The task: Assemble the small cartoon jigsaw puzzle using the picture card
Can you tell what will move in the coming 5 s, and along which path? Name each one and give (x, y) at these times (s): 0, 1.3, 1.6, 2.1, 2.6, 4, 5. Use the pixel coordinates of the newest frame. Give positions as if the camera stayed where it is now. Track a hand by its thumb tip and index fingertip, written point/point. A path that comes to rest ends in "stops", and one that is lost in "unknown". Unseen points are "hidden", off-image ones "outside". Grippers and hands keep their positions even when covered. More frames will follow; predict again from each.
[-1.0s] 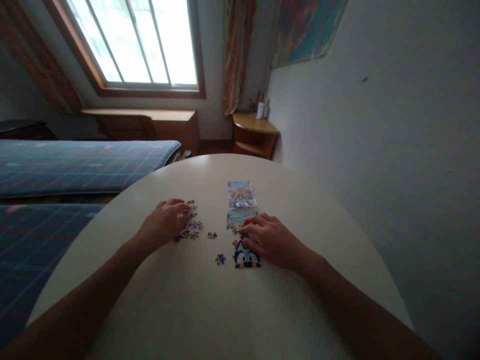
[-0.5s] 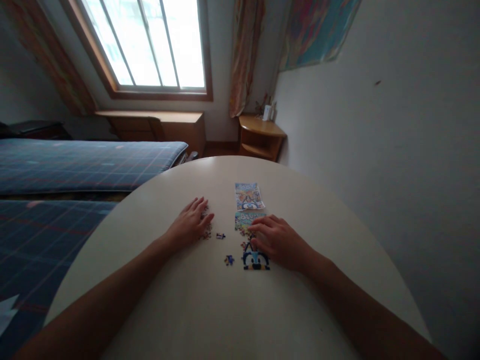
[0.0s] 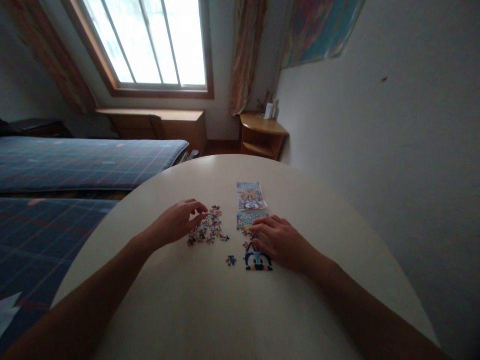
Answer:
left hand: (206, 215)/(207, 216) (212, 228)/(210, 227) (200, 221)/(200, 218) (203, 221)/(202, 216) (205, 222)/(204, 215) (198, 221)/(197, 221) (196, 228)/(195, 226)
right hand: (254, 242)/(249, 233) (255, 241)/(250, 232) (255, 241)/(251, 232) (257, 239)/(251, 230) (257, 241)/(252, 230) (256, 241)/(251, 230) (269, 220)/(263, 216)

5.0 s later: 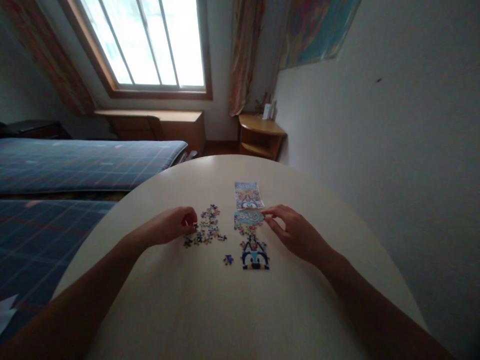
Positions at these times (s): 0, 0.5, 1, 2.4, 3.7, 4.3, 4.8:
small jigsaw piece: (263, 214) (266, 213) (263, 217) (272, 235) stops
left hand: (194, 228)/(193, 227) (198, 231)/(197, 229) (208, 224)/(203, 224) (200, 215)/(198, 218) (199, 227)/(196, 224) (191, 232)/(187, 231) (194, 226)/(191, 226)
right hand: (267, 219)/(260, 216) (271, 215)/(266, 214) (265, 220)/(261, 219) (278, 235)/(274, 235) (274, 228)/(274, 231) (274, 222)/(273, 222) (274, 223)/(272, 223)

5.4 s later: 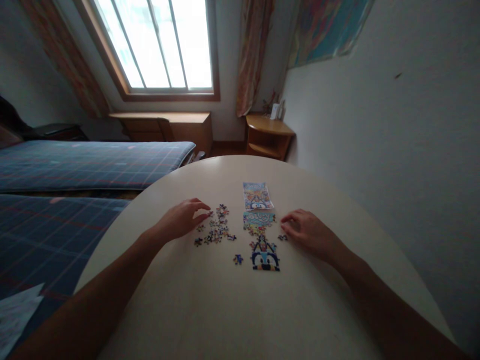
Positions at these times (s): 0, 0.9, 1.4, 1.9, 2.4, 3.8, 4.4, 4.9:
left hand: (209, 216)/(211, 213) (198, 220)/(216, 211) (199, 217)/(217, 213) (212, 222)/(211, 224) (221, 220)/(225, 218) (222, 215)/(226, 216) (222, 218)/(224, 219) (226, 235)/(228, 228)

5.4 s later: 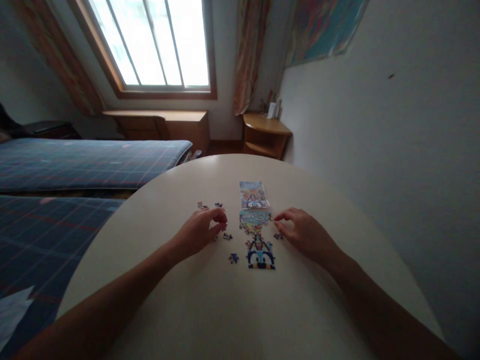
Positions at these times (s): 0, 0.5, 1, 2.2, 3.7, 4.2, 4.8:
small jigsaw piece: (224, 224) (247, 238) (269, 223) (269, 227) (266, 232) stops
left hand: (224, 226)/(225, 226) (247, 238)/(244, 238) (250, 257)/(261, 240) stops
right hand: (277, 223)/(275, 224) (249, 241)/(249, 243) (272, 224)/(270, 223) (274, 228)/(269, 227) (269, 234)/(269, 233) (265, 234)/(265, 234) (270, 236)/(262, 235)

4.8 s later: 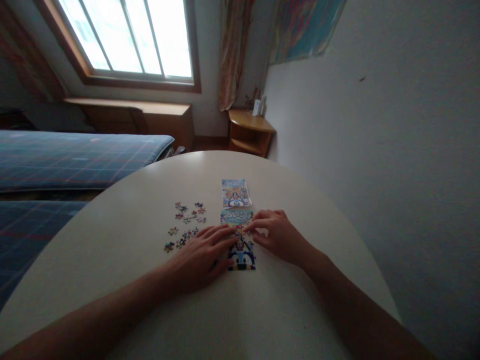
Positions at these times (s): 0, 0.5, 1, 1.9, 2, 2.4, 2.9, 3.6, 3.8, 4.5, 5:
small jigsaw piece: hidden hidden hidden hidden hidden (204, 214) (216, 228) (226, 235) (227, 239) (226, 239) (228, 235)
left hand: (230, 258)/(243, 241) (217, 234)/(223, 226) (196, 215)/(199, 211) (204, 213)/(209, 208) (204, 214)/(208, 210) (201, 216)/(204, 214) (212, 227)/(213, 227) (222, 240)/(226, 237) (224, 242)/(227, 239) (225, 242)/(226, 239) (220, 242)/(229, 238)
right hand: (251, 234)/(244, 234) (260, 225)/(251, 226) (260, 224)/(251, 225) (260, 223)/(251, 224) (258, 225)/(250, 226) (255, 228)/(248, 229) (247, 232)/(241, 233) (228, 246)/(227, 230) (228, 245)/(227, 236) (227, 245)/(226, 237) (234, 244)/(233, 233)

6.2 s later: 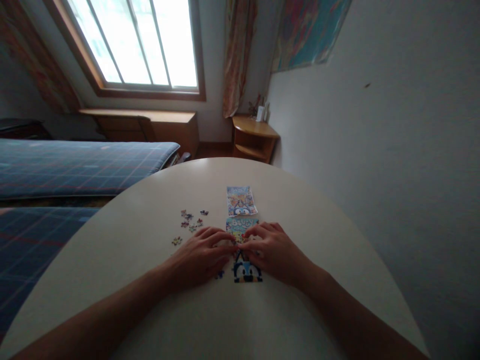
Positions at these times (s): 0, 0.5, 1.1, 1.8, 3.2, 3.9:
small jigsaw piece: hidden hidden hidden hidden (219, 247) (233, 247)
left hand: (226, 257)/(240, 251) (227, 257)/(240, 252) (203, 235)/(205, 233) (196, 238)/(195, 239) (216, 246)/(217, 250) (230, 252)/(226, 243)
right hand: (246, 252)/(238, 250) (245, 254)/(235, 250) (245, 253)/(241, 255) (252, 247)/(249, 251) (237, 257)/(231, 249) (234, 251)/(237, 245)

